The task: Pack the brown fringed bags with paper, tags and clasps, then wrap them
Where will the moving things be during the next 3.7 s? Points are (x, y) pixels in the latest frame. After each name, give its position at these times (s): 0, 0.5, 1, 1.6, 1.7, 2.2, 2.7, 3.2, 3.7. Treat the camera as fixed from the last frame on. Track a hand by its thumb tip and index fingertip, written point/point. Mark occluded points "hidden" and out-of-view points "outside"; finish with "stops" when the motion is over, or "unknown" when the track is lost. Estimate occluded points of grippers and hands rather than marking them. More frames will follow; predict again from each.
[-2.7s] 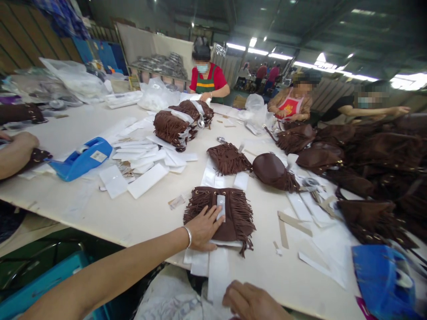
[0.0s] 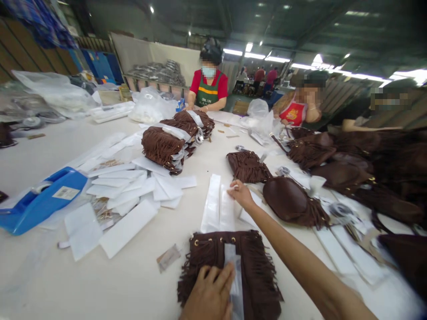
brown fringed bag: (230, 276) (229, 284) (232, 284) (232, 282) (231, 284) (233, 281) (233, 280) (232, 280) (232, 276)
translucent white paper strip: (232, 267) (236, 284) (233, 274) (235, 276) (235, 277) (234, 279) (236, 279) (232, 276) (232, 271)
left hand: (232, 303)/(237, 271) (235, 311)/(238, 276) (234, 313)/(231, 296) (235, 305)/(237, 275) (234, 304)/(237, 274) (233, 303)/(238, 271) (233, 304)/(238, 271) (234, 307)/(232, 284) (231, 305)/(234, 279)
right hand: (229, 190)/(229, 186) (247, 268)/(250, 236) outside/(233, 313) (245, 190)/(240, 185) (240, 231)/(232, 215) (236, 205)/(237, 207) (239, 219)/(239, 219) (243, 292)/(236, 288) (239, 301)/(233, 291)

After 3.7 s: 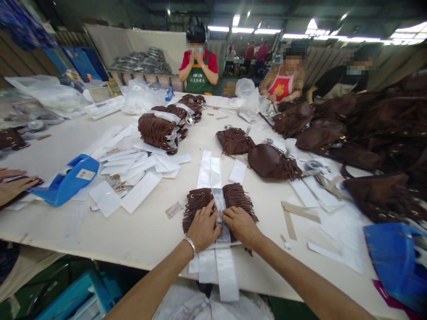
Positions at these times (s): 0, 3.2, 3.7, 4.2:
right hand: (225, 224)/(221, 220) outside unknown

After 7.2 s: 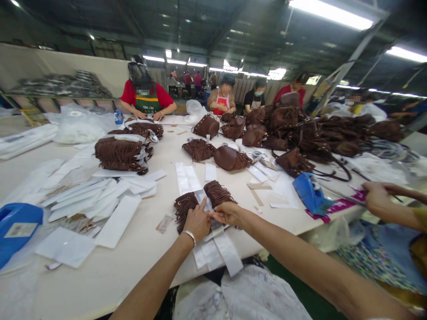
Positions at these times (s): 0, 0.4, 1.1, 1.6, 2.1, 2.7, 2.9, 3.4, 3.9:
brown fringed bag: (204, 206) (205, 206) (206, 205) (207, 204) (209, 206) (210, 205) (211, 205) (212, 205) (218, 205)
translucent white paper strip: (204, 204) (206, 206) (206, 202) (206, 201) (206, 201) (208, 203) (211, 205) (211, 206) (215, 206)
left hand: (209, 220)/(209, 217) (209, 219)/(209, 217) (209, 219)/(209, 216) (209, 218)/(210, 216) (213, 214)/(210, 216) (214, 217)/(211, 215) (214, 217)/(212, 214) (212, 219)/(212, 212) (212, 221)/(212, 209)
right hand: (213, 206)/(210, 208) (222, 213)/(219, 212) (215, 214)/(216, 215) (216, 220)/(214, 220) (222, 229)/(215, 225) (220, 216)/(213, 215) (224, 211)/(215, 208) (222, 217)/(214, 214) (223, 213)/(214, 210)

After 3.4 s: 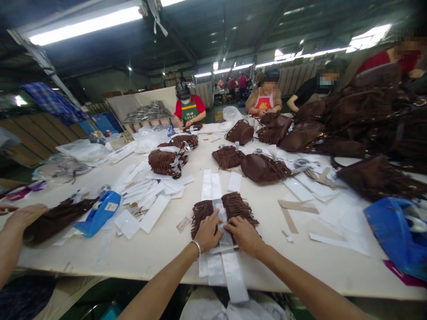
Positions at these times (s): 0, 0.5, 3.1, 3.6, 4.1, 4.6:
brown fringed bag: (223, 218) (228, 220) (221, 218) (218, 218) (215, 217) (214, 217)
translucent white paper strip: (222, 219) (226, 220) (221, 217) (217, 214) (216, 211) (216, 211)

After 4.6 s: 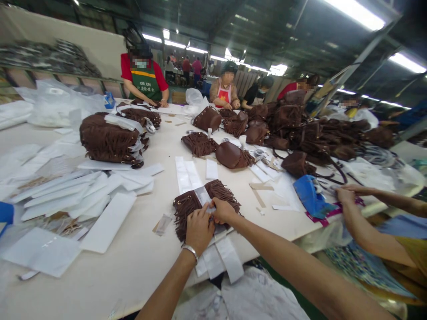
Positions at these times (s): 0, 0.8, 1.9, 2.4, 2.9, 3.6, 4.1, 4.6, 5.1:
brown fringed bag: (205, 208) (205, 209) (210, 207) (214, 210) (217, 209) (214, 209) stops
translucent white paper strip: (205, 201) (205, 202) (209, 205) (215, 209) (218, 208) (214, 209) (214, 210) (215, 208) (211, 210)
left hand: (211, 223)/(213, 221) (212, 223)/(215, 216) (213, 223)/(216, 214) (214, 223)/(218, 211) (211, 214)/(214, 204) (211, 208)/(206, 204) (210, 208)/(204, 202) (208, 210)/(202, 198) (211, 214)/(201, 198)
right hand: (212, 214)/(211, 210) (210, 216)/(212, 220) (227, 223)/(218, 218) (231, 210)/(226, 208) (233, 207)/(227, 207) (215, 204)/(224, 214) (214, 204)/(219, 209) (219, 191)/(216, 186) (211, 202)/(210, 188)

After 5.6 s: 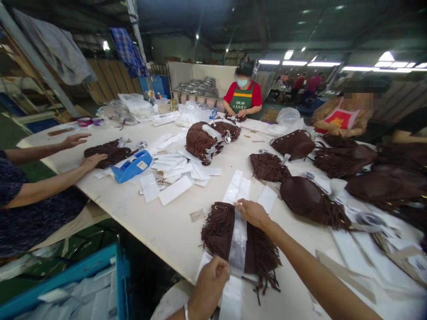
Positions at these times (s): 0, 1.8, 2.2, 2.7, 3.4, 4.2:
brown fringed bag: (239, 242) (243, 223) (242, 235) (237, 213) (233, 220) (225, 190)
translucent white paper strip: (238, 240) (236, 213) (241, 239) (263, 230) (243, 231) (223, 188)
left hand: (230, 266)/(230, 266) (225, 228)/(224, 216) (220, 240)/(223, 220) unknown
right hand: (237, 205)/(239, 205) (248, 184)/(248, 196) (257, 209)/(247, 207) (261, 220)/(247, 218) (251, 214)/(243, 215) (241, 175)/(236, 182)

